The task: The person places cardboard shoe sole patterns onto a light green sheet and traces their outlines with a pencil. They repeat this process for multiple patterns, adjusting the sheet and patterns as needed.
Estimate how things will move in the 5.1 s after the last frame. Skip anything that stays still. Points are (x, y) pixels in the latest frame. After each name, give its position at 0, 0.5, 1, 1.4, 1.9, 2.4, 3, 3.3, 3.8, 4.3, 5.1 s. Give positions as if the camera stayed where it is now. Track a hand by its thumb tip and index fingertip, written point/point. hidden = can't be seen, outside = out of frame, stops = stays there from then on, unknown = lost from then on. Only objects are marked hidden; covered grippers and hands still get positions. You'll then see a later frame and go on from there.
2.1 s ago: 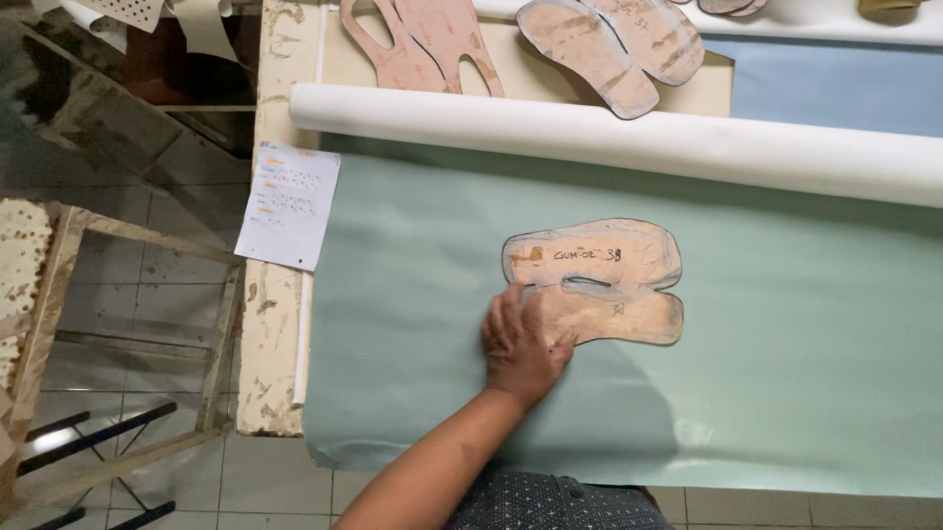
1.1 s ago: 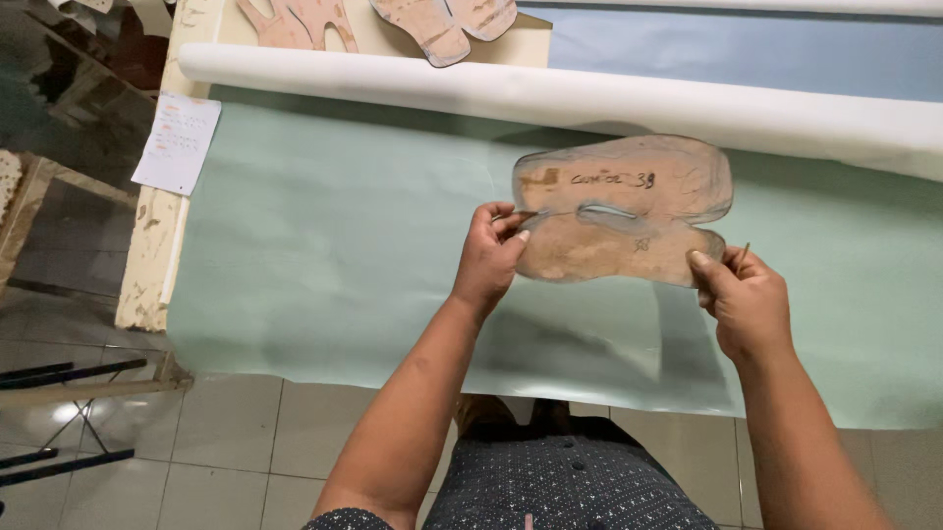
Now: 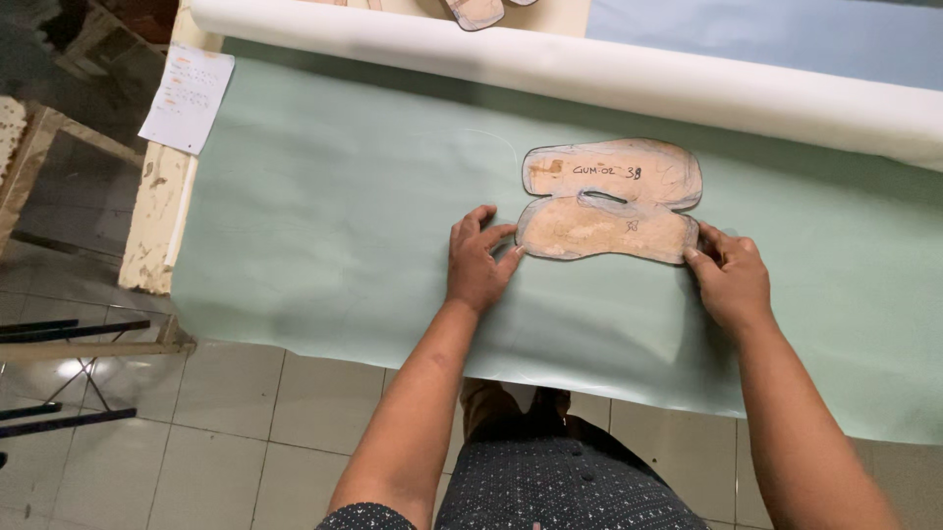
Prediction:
cardboard double sole pattern marked 38: (610, 200) (610, 201) (609, 201) (608, 201) (607, 200) (611, 204) (623, 215) (623, 216) (621, 215) (620, 214) (610, 215)
thin yellow pencil: hidden hidden hidden hidden hidden (712, 252) hidden hidden hidden (559, 146) (709, 213)
left hand: (520, 252)/(515, 229) (520, 252)/(513, 228) (519, 251)/(508, 235) (518, 252)/(511, 236) (518, 250)/(511, 237) (536, 256)/(546, 244) (601, 298)/(603, 276) (610, 287)/(620, 265) (610, 282)/(606, 261) (603, 297)/(603, 262) (594, 312)/(599, 263)
right hand: (689, 254)/(703, 226) (686, 257)/(701, 228) (686, 257)/(703, 237) (685, 256)/(701, 237) (685, 256)/(700, 235) (684, 260)/(702, 240) (542, 217)/(545, 215) (526, 227)/(529, 224) (560, 199)/(564, 198) (552, 147)/(558, 147) (700, 215)/(704, 213)

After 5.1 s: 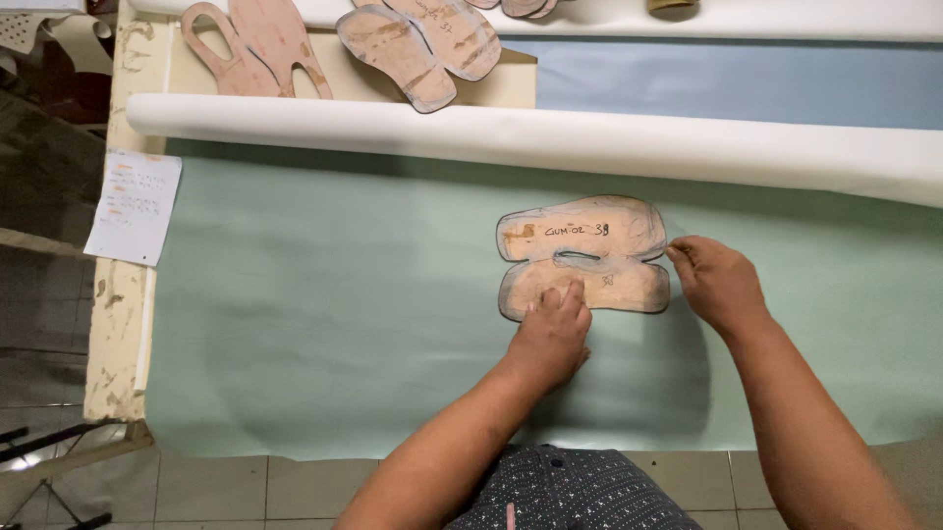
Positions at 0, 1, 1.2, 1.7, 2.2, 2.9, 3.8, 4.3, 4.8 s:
cardboard double sole pattern marked 38: (584, 259) (587, 259) (591, 259) (590, 261) (588, 260) (584, 259) (450, 301) stops
thin yellow pencil: (675, 247) (590, 313) (587, 307) (578, 290) (586, 257) (678, 256) (699, 292) (694, 293) (710, 275)
left hand: (583, 356)/(581, 307) (581, 263)/(580, 290) (575, 249)/(581, 283) (571, 278)/(576, 295) (562, 312)/(575, 300) (544, 313)/(551, 290) (378, 338)/(369, 322) stops
right hand: (667, 251)/(670, 247) (587, 320)/(591, 313) (542, 330)/(540, 320) (581, 296)/(578, 299) (592, 255)/(590, 254) (663, 257)/(646, 268) (689, 282)/(674, 280) (678, 287)/(664, 286) (691, 269)/(680, 265)

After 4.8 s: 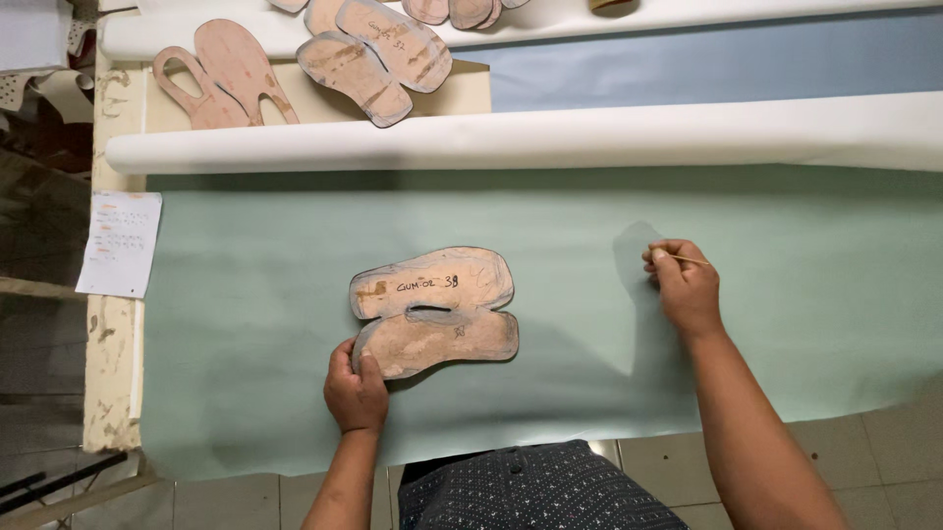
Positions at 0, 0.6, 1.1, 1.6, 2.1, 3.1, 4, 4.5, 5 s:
cardboard double sole pattern marked 38: (435, 312) (437, 313) (435, 313) (364, 314) (307, 329) (295, 355) (264, 364) (268, 355) (271, 358)
thin yellow pencil: (678, 256) (662, 229) (687, 237) (558, 317) (533, 297) (531, 252) (476, 268) (373, 303) (376, 301)
left hand: (364, 354)/(357, 339) (367, 355)/(359, 341) (365, 352)/(358, 345) (292, 360)/(294, 354) (229, 373)/(230, 369) (208, 397)/(209, 390) (179, 417)/(185, 416) (189, 406)/(194, 406) (193, 408)/(195, 406)
right hand: (659, 252)/(648, 250) (646, 224)/(635, 223) (662, 232)/(652, 232) (534, 316)/(536, 310) (507, 293)/(514, 291) (505, 252)/(512, 251) (452, 274)/(455, 271) (359, 309)/(362, 305) (359, 307)/(364, 305)

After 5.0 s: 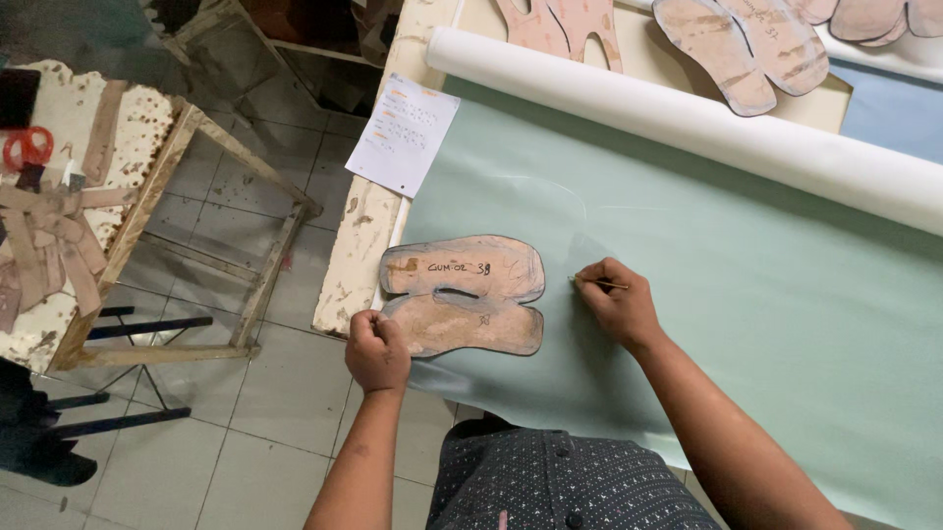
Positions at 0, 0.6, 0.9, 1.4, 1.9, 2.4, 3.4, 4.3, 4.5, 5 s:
cardboard double sole pattern marked 38: (461, 296) (463, 299) (462, 299) (474, 292) (623, 204) outside hidden hidden hidden hidden
thin yellow pencil: (601, 283) (611, 239) (611, 234) hidden hidden hidden (592, 213) stops
white handwritten paper note: (402, 135) (402, 135) (402, 135) (402, 135) (402, 135) (402, 135) (423, 125) (426, 130) stops
left hand: (381, 317)/(378, 315) (383, 321)/(379, 319) (384, 321)/(379, 318) (388, 311)/(392, 313) (450, 282)/(444, 273) (454, 289)/(446, 279) (424, 186)/(400, 162) (464, 166)/(452, 137) (463, 166)/(445, 136) (464, 168)/(436, 136)
right hand: (581, 283)/(584, 282) (593, 238)/(595, 237) (593, 234)/(593, 233) (591, 284)/(577, 289) (686, 257)/(679, 247) (897, 82)/(900, 96) (589, 218)/(590, 208) stops

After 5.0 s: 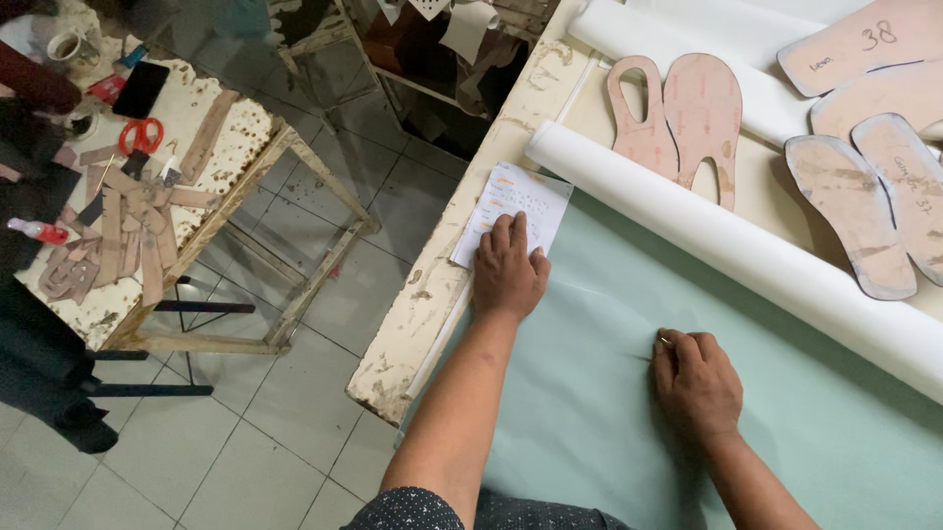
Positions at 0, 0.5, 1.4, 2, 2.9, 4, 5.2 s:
stained cardboard double sole pattern marked 37: (877, 203) (877, 203) (917, 220) outside outside outside outside
thin yellow pencil: (665, 340) (664, 340) outside outside outside outside hidden
left hand: (538, 254)/(517, 216) (539, 253)/(515, 215) (529, 257)/(509, 217) (529, 240)/(509, 198) outside/(720, 529) outside outside
right hand: (660, 346)/(665, 335) (658, 346)/(664, 336) (900, 315)/(921, 313) outside outside outside outside

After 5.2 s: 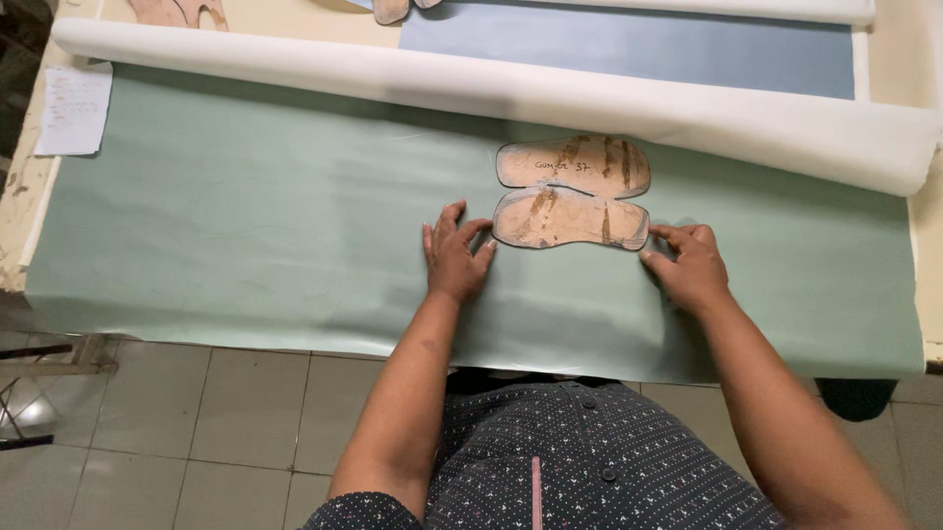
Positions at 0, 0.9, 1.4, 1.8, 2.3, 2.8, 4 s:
left hand: (494, 244)/(490, 222) (491, 246)/(486, 229) (489, 246)/(488, 230) (488, 246)/(488, 229) (488, 246)/(490, 230) (495, 243)/(489, 234) (573, 280)/(573, 269)
right hand: (638, 250)/(647, 222) (642, 258)/(650, 225) (643, 260)/(650, 227) (643, 262)/(650, 231) (644, 262)/(651, 230) (643, 263)/(650, 232) (497, 211)/(502, 215)

